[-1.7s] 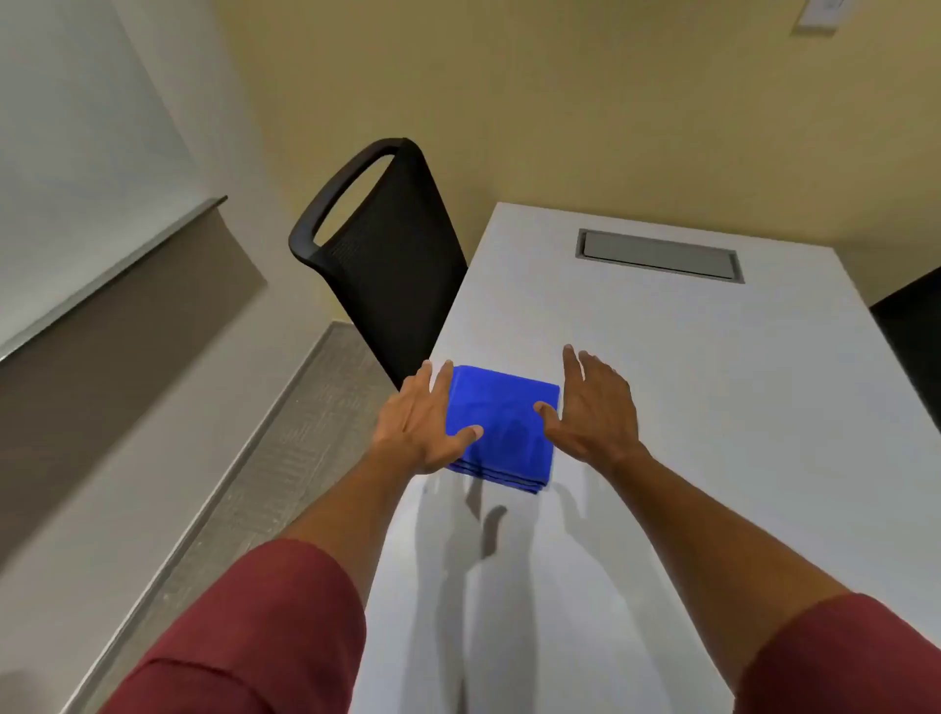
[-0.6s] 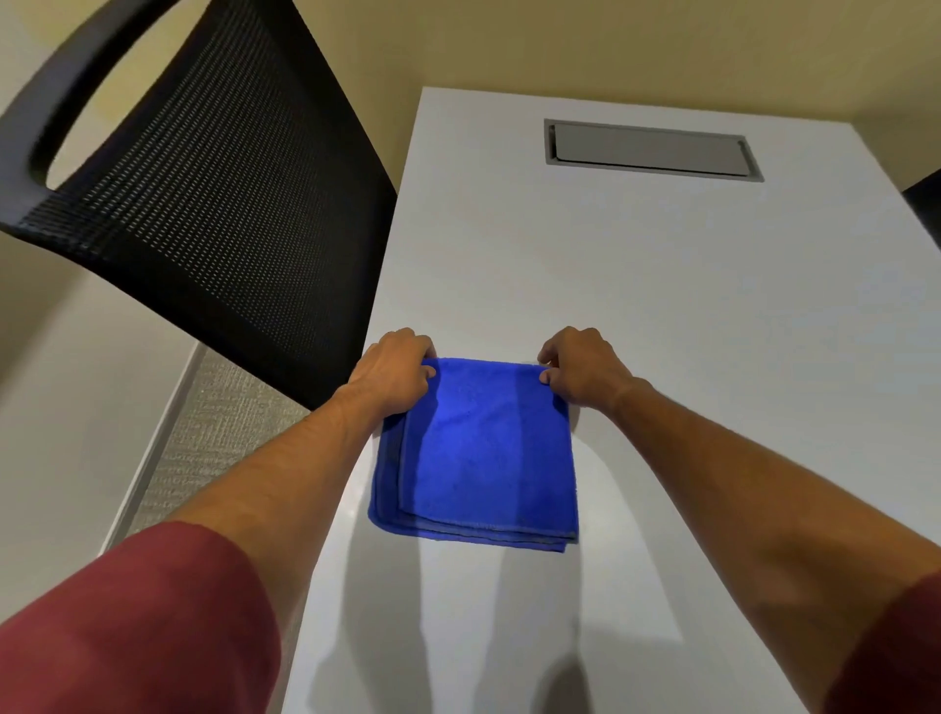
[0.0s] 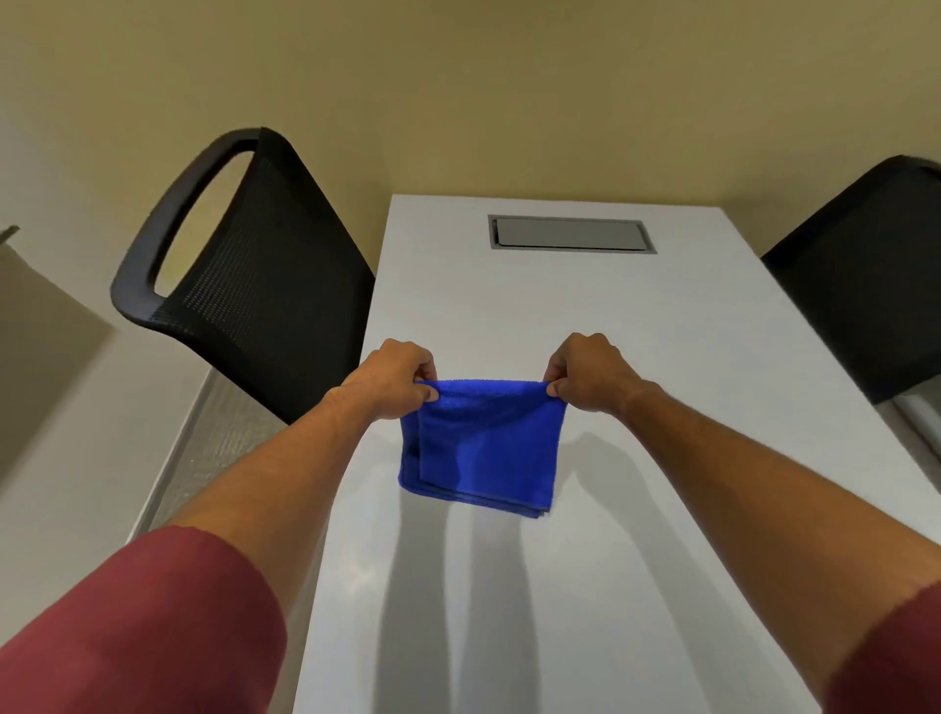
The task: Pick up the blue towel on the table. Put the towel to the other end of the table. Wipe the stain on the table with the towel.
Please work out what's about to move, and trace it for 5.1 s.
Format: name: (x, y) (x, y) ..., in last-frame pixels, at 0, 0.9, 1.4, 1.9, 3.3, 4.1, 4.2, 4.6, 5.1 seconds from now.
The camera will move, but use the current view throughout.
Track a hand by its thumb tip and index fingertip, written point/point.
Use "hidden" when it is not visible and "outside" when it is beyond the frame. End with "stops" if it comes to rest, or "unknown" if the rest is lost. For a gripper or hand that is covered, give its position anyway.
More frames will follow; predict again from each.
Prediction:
folded blue towel: (482, 443) outside outside outside outside outside outside outside outside
left hand: (434, 392)/(435, 387) outside outside outside (891, 655)/(837, 588) (837, 663)/(793, 593) stops
right hand: (567, 387)/(554, 388) outside outside outside outside (909, 652)/(883, 588) (909, 639)/(888, 579) (933, 606)/(939, 555) (930, 622)/(926, 563)

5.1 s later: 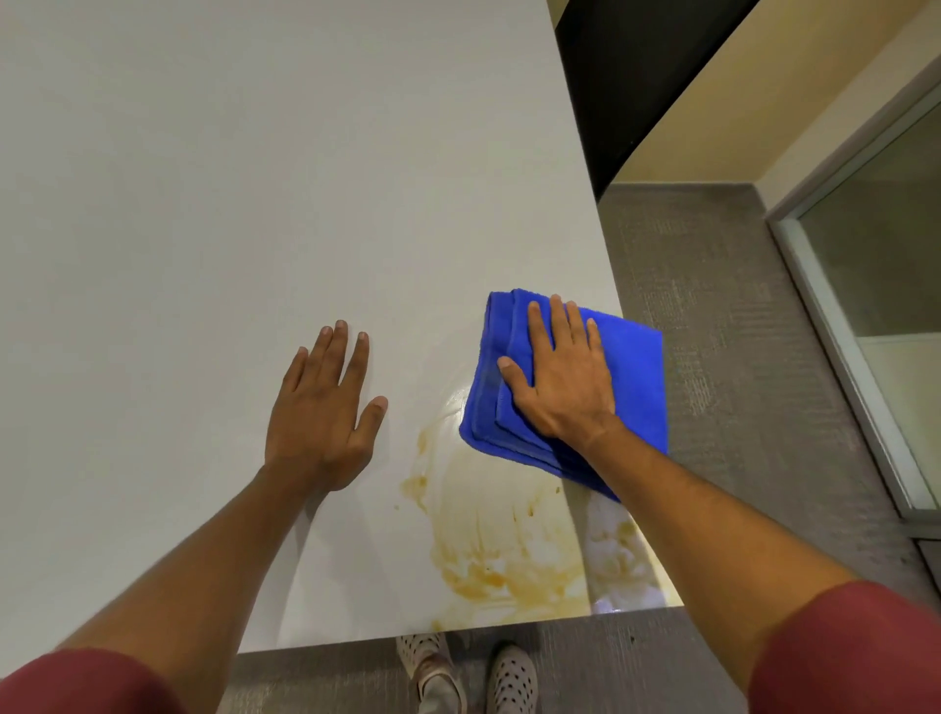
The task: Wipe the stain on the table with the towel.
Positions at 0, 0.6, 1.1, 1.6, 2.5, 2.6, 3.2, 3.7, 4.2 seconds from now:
folded blue towel: (568, 390) (584, 377) (578, 401) (516, 436) (554, 552) (544, 532) (495, 536) (598, 534) (632, 528)
left hand: (375, 397)/(357, 335) (375, 396)/(358, 335) (374, 396)/(355, 337) (344, 436)/(328, 379) (359, 511)/(335, 447) (361, 512)/(337, 449) (356, 514)/(338, 449) (365, 512)/(341, 443) (379, 487)/(357, 420)
right hand: (508, 358)/(540, 307) (531, 350)/(563, 301) (513, 368)/(546, 318) (450, 405)/(464, 351) (471, 555)/(479, 475) (472, 514)/(492, 443) (418, 532)/(424, 461) (544, 496)/(583, 435) (617, 484)/(665, 434)

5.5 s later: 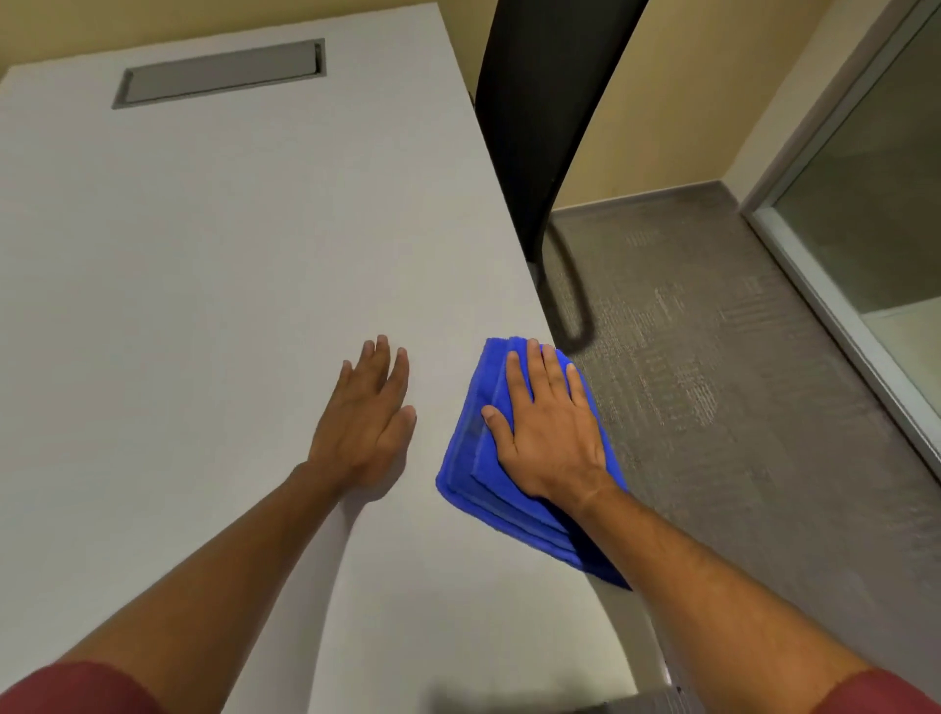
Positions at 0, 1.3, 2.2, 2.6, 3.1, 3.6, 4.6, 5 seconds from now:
folded blue towel: (532, 453) (529, 399) (529, 404) (562, 503) (572, 547) (585, 580) (590, 630) (595, 647)
left hand: (409, 400)/(401, 344) (478, 335)/(473, 290) (477, 335)/(474, 289) (470, 333)/(467, 291) (429, 430)/(412, 376) (401, 529)/(381, 461) (317, 575)/(296, 506) (319, 579)/(297, 507)
right hand: (494, 400)/(523, 348) (521, 339)/(558, 311) (519, 340)/(553, 310) (552, 443)/(585, 406) (547, 491)/(600, 447) (572, 540)/(608, 491) (581, 600)/(639, 556) (559, 624)/(634, 598)

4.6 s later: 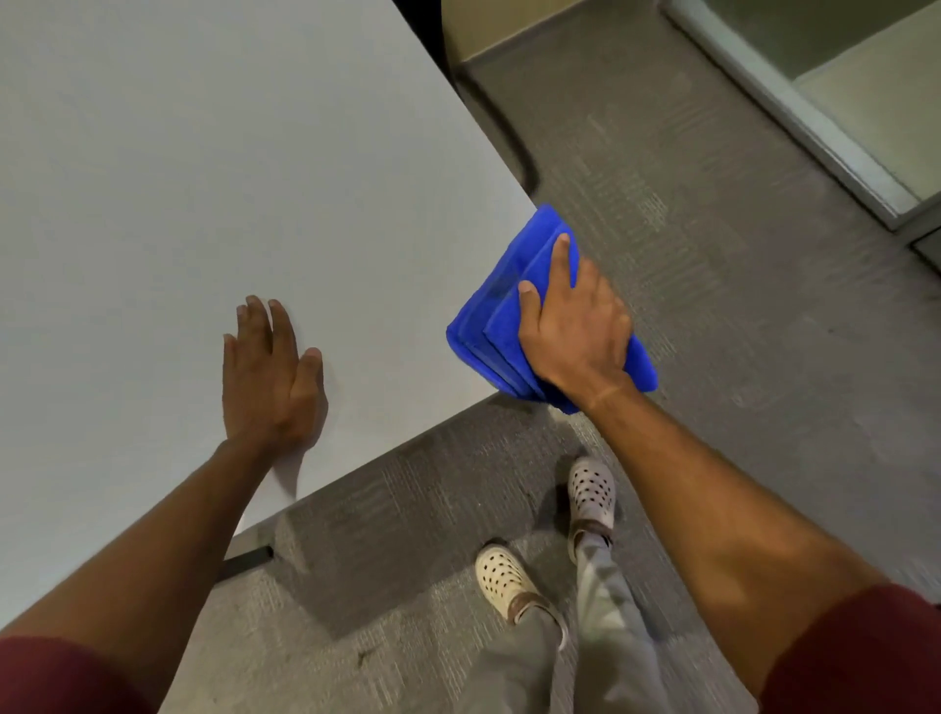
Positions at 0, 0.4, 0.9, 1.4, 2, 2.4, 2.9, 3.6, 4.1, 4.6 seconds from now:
folded blue towel: (547, 317) (552, 322) (516, 353) (498, 360) (486, 369) (510, 357) (479, 373) (440, 396) (547, 324) (435, 288)
right hand: (532, 289)/(574, 244) (517, 311)/(576, 275) (501, 330)/(573, 320) (488, 346)/(549, 332) (476, 356)/(538, 344) (517, 340)/(580, 336) (489, 354)/(554, 351) (461, 372)/(521, 363) (526, 286)/(588, 256) (363, 301)/(371, 242)

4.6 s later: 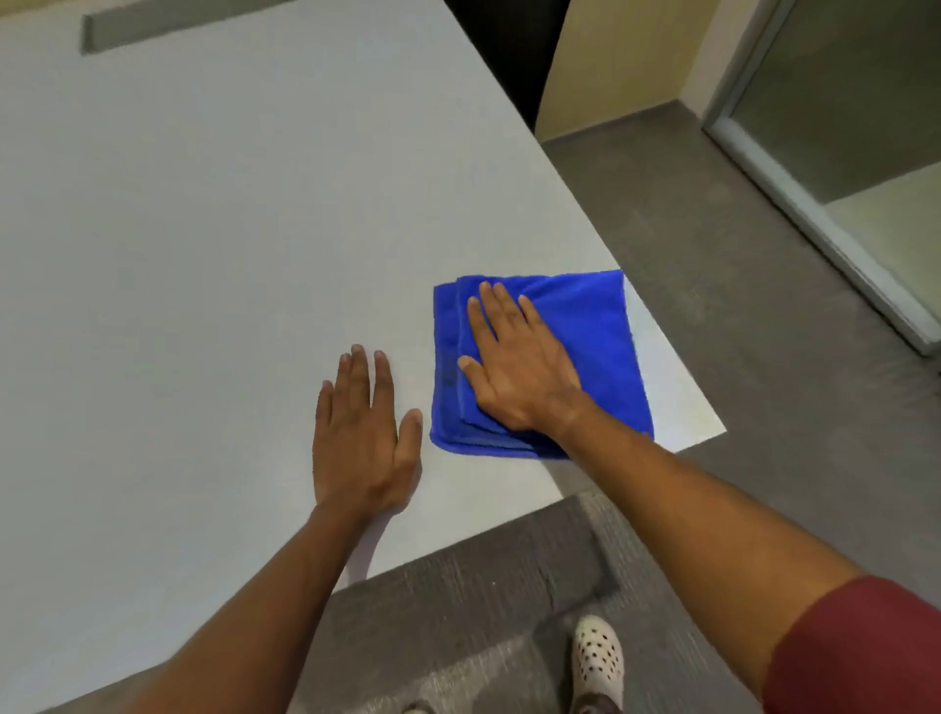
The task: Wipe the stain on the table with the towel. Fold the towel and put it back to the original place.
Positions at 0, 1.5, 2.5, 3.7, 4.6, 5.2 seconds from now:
folded blue towel: (538, 365) (500, 344) (502, 347) (331, 87) outside outside
left hand: (408, 409)/(374, 354) (405, 347)/(374, 314) (397, 301)/(397, 300) outside outside outside
right hand: (467, 368)/(479, 311) (477, 291)/(472, 250) (530, 239)/(524, 239) outside outside outside

